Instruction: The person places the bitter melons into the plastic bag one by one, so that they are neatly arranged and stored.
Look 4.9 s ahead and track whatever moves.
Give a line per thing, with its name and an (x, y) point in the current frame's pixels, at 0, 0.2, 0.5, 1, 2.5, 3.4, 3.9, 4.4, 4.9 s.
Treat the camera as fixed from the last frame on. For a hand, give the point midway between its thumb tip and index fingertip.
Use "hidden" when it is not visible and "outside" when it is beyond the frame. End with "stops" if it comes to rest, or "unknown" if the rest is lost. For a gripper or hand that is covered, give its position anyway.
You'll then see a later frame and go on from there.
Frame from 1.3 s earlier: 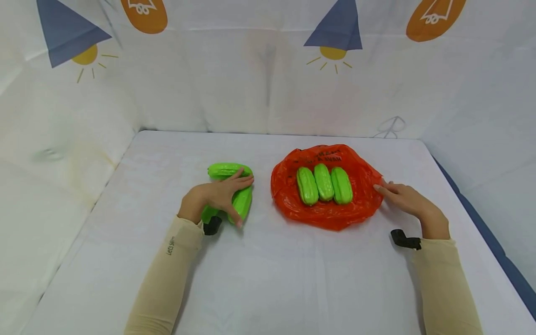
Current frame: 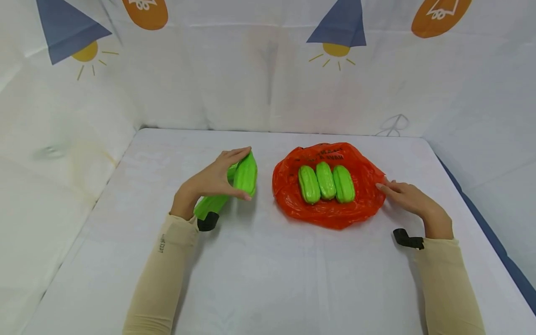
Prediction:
green bitter melon: (245, 176) (249, 175) (268, 173) (297, 175) (326, 181) stops
left hand: (250, 173) (256, 172) (274, 170) (308, 171) (335, 176) (335, 178) (328, 177) (302, 175) (255, 174)

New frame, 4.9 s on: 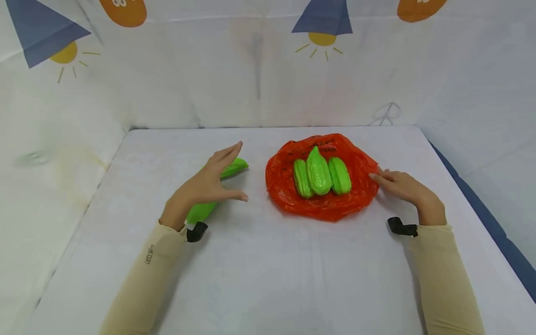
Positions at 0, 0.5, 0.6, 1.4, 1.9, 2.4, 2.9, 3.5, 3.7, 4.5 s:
green bitter melon: (203, 207) (203, 207) (203, 207) (211, 197) (213, 195) (214, 193) (217, 194) (223, 198) (226, 197) (240, 183)
left hand: (244, 170) (213, 184) (209, 188) (215, 189) (215, 188) (214, 198) (216, 194) (226, 199) (228, 198) (240, 183)

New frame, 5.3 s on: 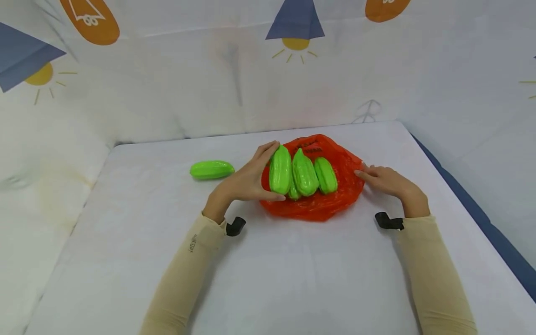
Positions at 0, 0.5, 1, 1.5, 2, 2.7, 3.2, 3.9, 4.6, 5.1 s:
green bitter melon: (281, 171) (278, 178) stops
left hand: (283, 169) (281, 176) (280, 179) (279, 179) (283, 182) (287, 181) (284, 182) (285, 176) (236, 166) (213, 171)

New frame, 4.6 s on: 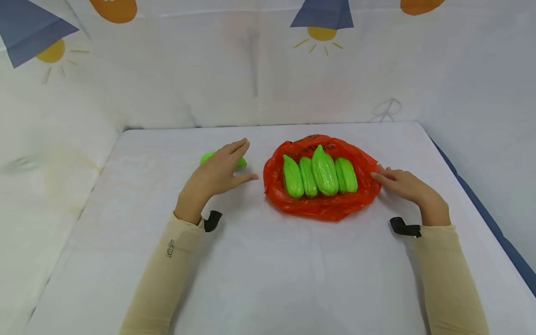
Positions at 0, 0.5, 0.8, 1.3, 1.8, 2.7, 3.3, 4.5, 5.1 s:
green bitter melon: (223, 160) (223, 160) (224, 159) (225, 169) (230, 169) (240, 162) (254, 157) (280, 170) (290, 175)
left hand: (252, 160) (226, 164) (225, 163) (227, 168) (232, 168) (244, 160) (258, 156) (284, 171) (295, 176)

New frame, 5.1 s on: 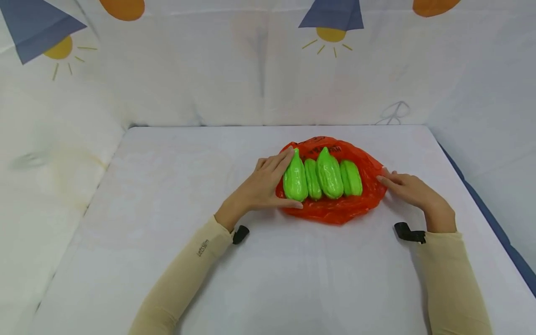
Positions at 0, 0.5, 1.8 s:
green bitter melon: (295, 178) (307, 168) hidden
left hand: (300, 178) (312, 167) unknown

